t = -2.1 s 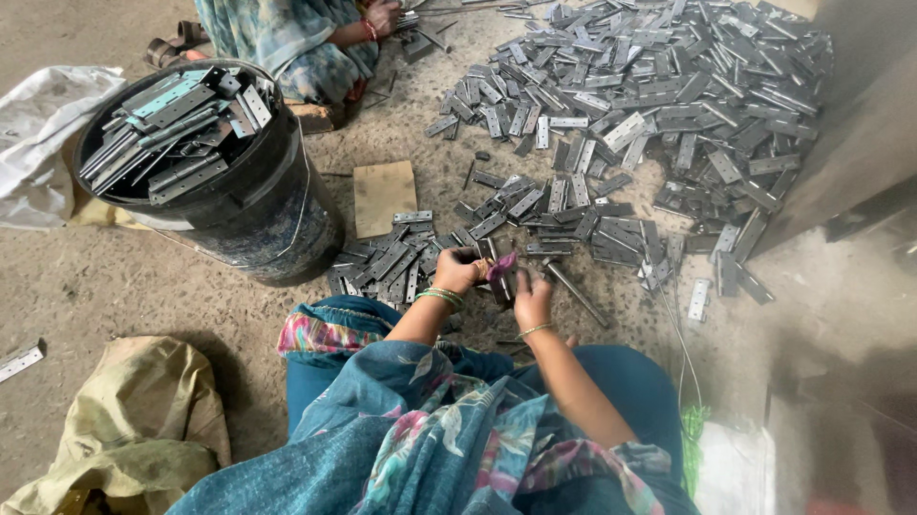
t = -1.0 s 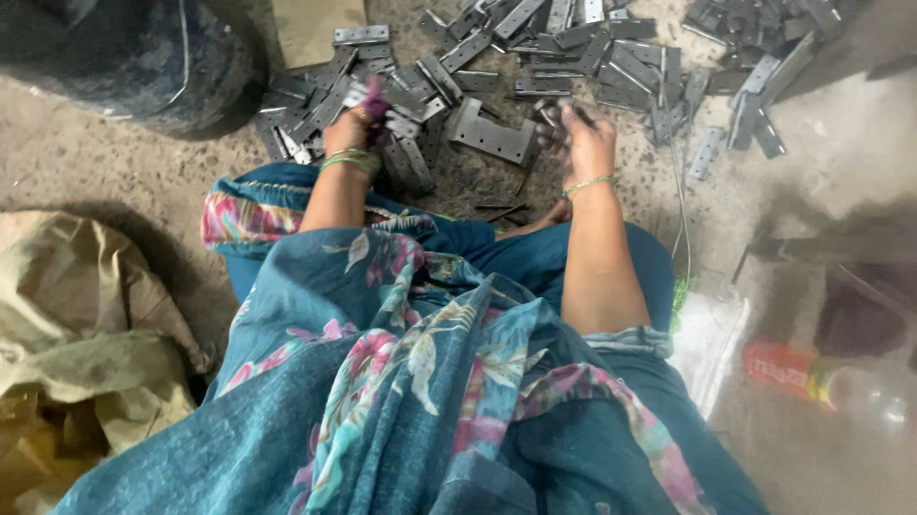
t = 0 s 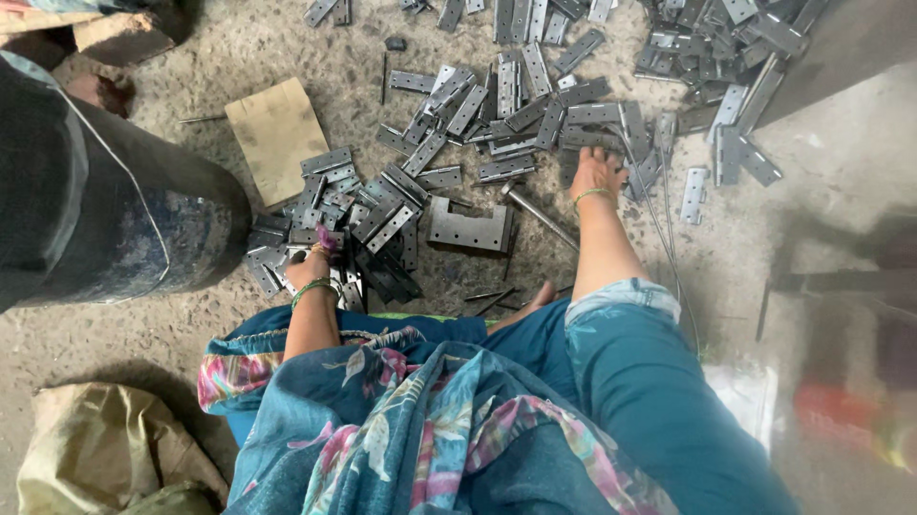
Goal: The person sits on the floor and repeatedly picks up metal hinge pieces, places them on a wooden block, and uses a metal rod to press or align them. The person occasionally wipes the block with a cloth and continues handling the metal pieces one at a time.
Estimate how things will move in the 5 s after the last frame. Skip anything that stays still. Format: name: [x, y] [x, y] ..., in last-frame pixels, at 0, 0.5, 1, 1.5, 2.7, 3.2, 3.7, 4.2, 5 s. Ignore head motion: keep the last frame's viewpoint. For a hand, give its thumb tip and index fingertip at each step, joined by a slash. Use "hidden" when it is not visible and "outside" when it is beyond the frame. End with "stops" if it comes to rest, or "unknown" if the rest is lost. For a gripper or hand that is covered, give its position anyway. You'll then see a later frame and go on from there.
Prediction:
steel hinge: [587, 139] [576, 141] [474, 220] [448, 208] [450, 246] [494, 200] [477, 225] [478, 218] [484, 213]
left hand: [323, 233]/[302, 243] [335, 227]/[305, 232] [344, 229]/[306, 229] [412, 231]/[409, 216] [452, 255]/[445, 236] [390, 244]/[385, 226] [373, 252]/[369, 237] stops
right hand: [578, 177]/[585, 145] [568, 142]/[576, 138] [480, 193]/[488, 209] [459, 211]/[466, 190] [475, 256]/[456, 224] [497, 203]/[477, 181] [493, 210]/[474, 184] [492, 224]/[471, 191] [490, 207]/[472, 180]

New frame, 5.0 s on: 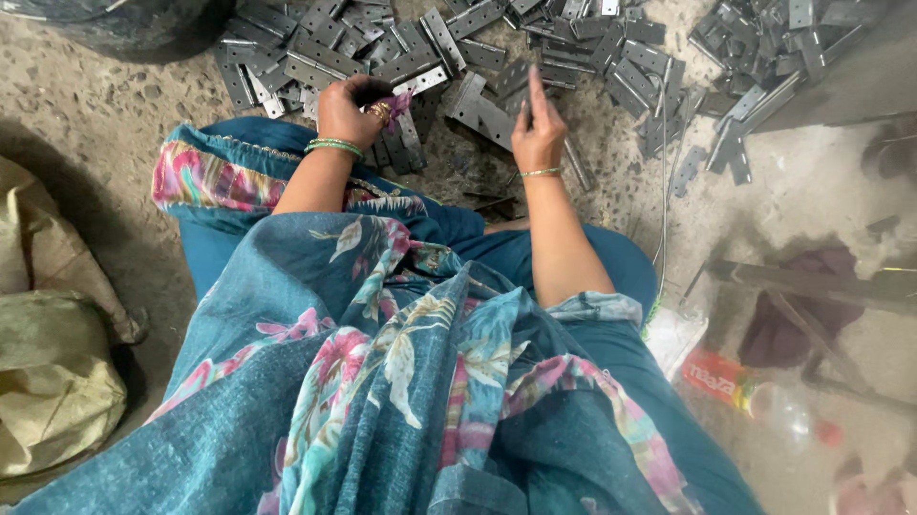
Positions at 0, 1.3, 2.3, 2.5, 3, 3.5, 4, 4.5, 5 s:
metal rod hammer: [572, 152] [572, 152] [572, 152] [572, 152] [572, 152] [572, 152] [572, 152] [550, 129] [590, 84]
steel hinge: [523, 104] [490, 112] [306, 52] [309, 51] [309, 46] [317, 40] stops
steel hinge: hidden hidden [620, 86] [613, 95] [587, 57] [501, 105] [500, 114] [490, 110] [498, 107]
left hand: [385, 107]/[388, 90] [383, 120]/[386, 102] [294, 42]/[278, 37] [299, 50]/[264, 45] [325, 56]/[275, 22] [369, 72]/[339, 39] [484, 137]/[489, 115] [483, 127]/[484, 111] [491, 118]/[490, 110]
right hand: [524, 103]/[531, 63] [504, 115]/[500, 92] [583, 110]/[634, 63] [581, 120]/[615, 82] [575, 70]/[589, 59] [487, 106]/[500, 86] [511, 130]/[521, 93] [555, 154]/[560, 140] [588, 91]/[579, 104]

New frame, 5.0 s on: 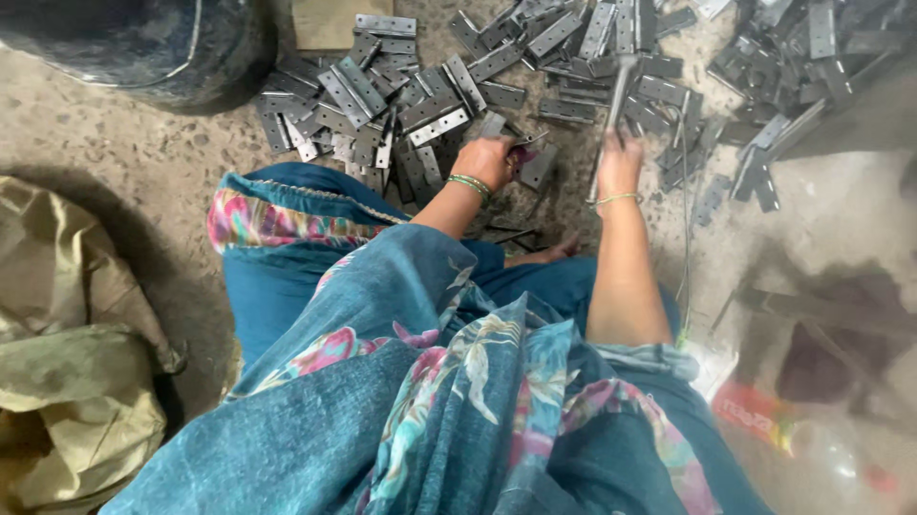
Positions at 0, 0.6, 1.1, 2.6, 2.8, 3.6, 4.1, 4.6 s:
metal rod hammer: [613, 122] [536, 141] [559, 123] hidden [618, 152] [618, 152] [618, 152] [618, 166]
steel hinge: [521, 145] [512, 150] [517, 144] [357, 100] [346, 90] [350, 99] stops
steel hinge: hidden hidden [552, 35] [552, 35] [554, 32] [556, 58] [482, 131] [497, 153]
left hand: [515, 155]/[513, 147] [516, 158]/[515, 147] [514, 160]/[511, 148] [364, 110]/[351, 102] [351, 104]/[329, 103] [430, 106]/[427, 82] [490, 140]/[488, 133] [493, 166]/[501, 149]
right hand: [611, 128]/[602, 139] [549, 161]/[554, 166] [554, 158]/[553, 162] [577, 89]/[604, 79] [529, 32]/[569, 14] [569, 60]/[566, 59] [561, 167]/[588, 158] [604, 185]/[620, 182]

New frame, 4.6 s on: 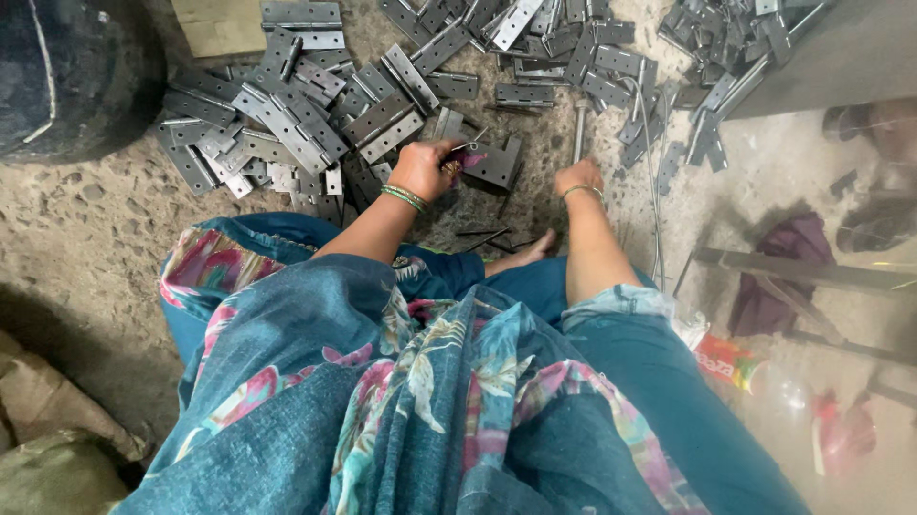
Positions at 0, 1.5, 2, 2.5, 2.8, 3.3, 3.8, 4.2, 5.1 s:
metal rod hammer: [579, 143] [496, 141] [561, 124] [584, 146] stops
steel hinge: [458, 149] [463, 155] [462, 135] [277, 83] [276, 80] [237, 56] [235, 89] [234, 116] [234, 116]
steel hinge: [453, 86] [453, 86] [453, 86] [453, 86] [449, 81] [482, 94] [500, 128] [489, 141] [380, 87]
left hand: [456, 163]/[462, 144] [463, 167]/[467, 147] [458, 151]/[458, 137] [294, 104]/[265, 99] [284, 112]/[250, 101] [249, 63]/[237, 46] [275, 71]/[246, 42] [395, 139]/[390, 100] [399, 109]/[379, 93]
right hand: [567, 164]/[581, 159] [512, 173]/[516, 178] [561, 140]/[567, 152] [529, 107]/[546, 80] [457, 92]/[452, 57] [496, 107]/[493, 74] [511, 126]/[502, 129] [503, 144]/[487, 153] [439, 56]/[424, 20]

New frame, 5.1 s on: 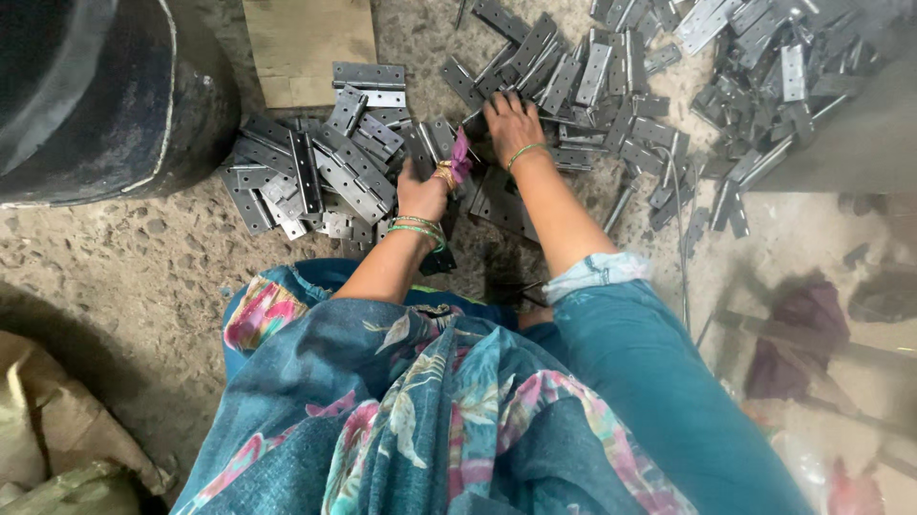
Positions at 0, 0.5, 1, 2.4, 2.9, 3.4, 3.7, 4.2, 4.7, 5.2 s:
steel hinge: [572, 159] [572, 159] [572, 159] [572, 159] [560, 162] [558, 167] [562, 167] [507, 195] [457, 193] [450, 171]
steel hinge: [434, 147] [427, 140] [432, 156] [470, 184] [466, 185] [457, 175] [463, 173] [461, 194] hidden hidden
steel hinge: [480, 126] [483, 136] [501, 146] [478, 180] [474, 182] [466, 173] [469, 171] hidden hidden hidden
left hand: [449, 168]/[429, 149] [446, 163]/[432, 143] [453, 178]/[427, 153] [449, 158]/[464, 154] [451, 182]/[441, 162] [461, 176]/[461, 158] [463, 174]/[458, 155] [453, 178]/[452, 161] [450, 187]/[452, 165] [448, 171]/[428, 159]
right hand: [491, 122]/[480, 88] [508, 135]/[491, 108] [502, 162]/[511, 140] [563, 169]/[579, 143] [559, 174]/[578, 150] [554, 181]/[576, 152] [551, 182]/[576, 156] [516, 189]/[523, 178] [553, 145]/[569, 135] [535, 93]/[578, 70]

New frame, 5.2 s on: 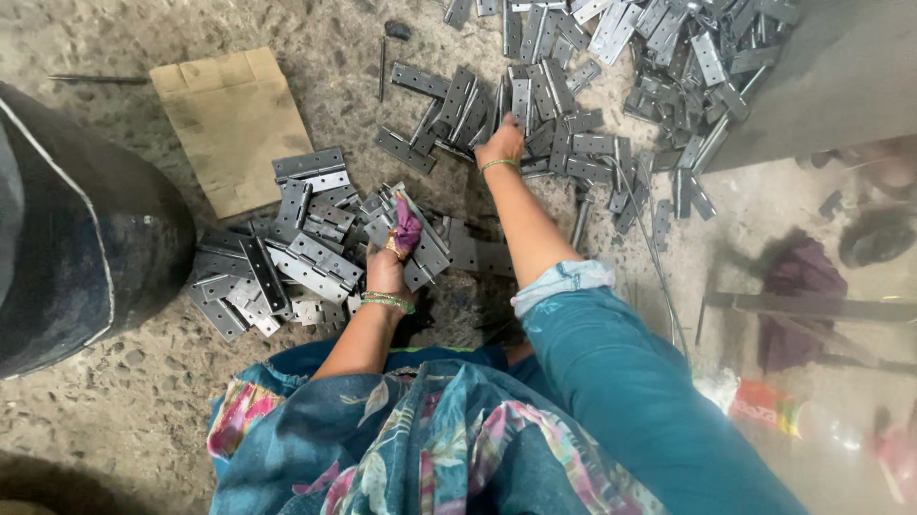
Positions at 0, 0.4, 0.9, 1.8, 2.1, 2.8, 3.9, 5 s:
steel hinge: [405, 233] [404, 232] [398, 248] [420, 258] [416, 253] [366, 224] [378, 231] [401, 259]
steel hinge: [487, 126] [486, 185] [486, 245] [431, 286] [427, 261] [372, 223] [386, 233] [408, 263]
steel hinge: hidden hidden hidden hidden hidden [430, 142] [511, 241] [492, 244]
left hand: [406, 230]/[386, 222] [405, 227]/[393, 212] [399, 232]/[390, 216] [410, 251]/[417, 232] [411, 240]/[399, 231] [340, 209]/[352, 195] [360, 222]/[368, 203] [404, 250]/[398, 231]
right hand: [471, 137]/[506, 106] [501, 181]/[493, 178] [497, 246]/[491, 250] [432, 328]/[435, 285] [479, 265]/[484, 237] [410, 166]/[411, 124] [514, 247]/[507, 252] [501, 255]/[504, 260]

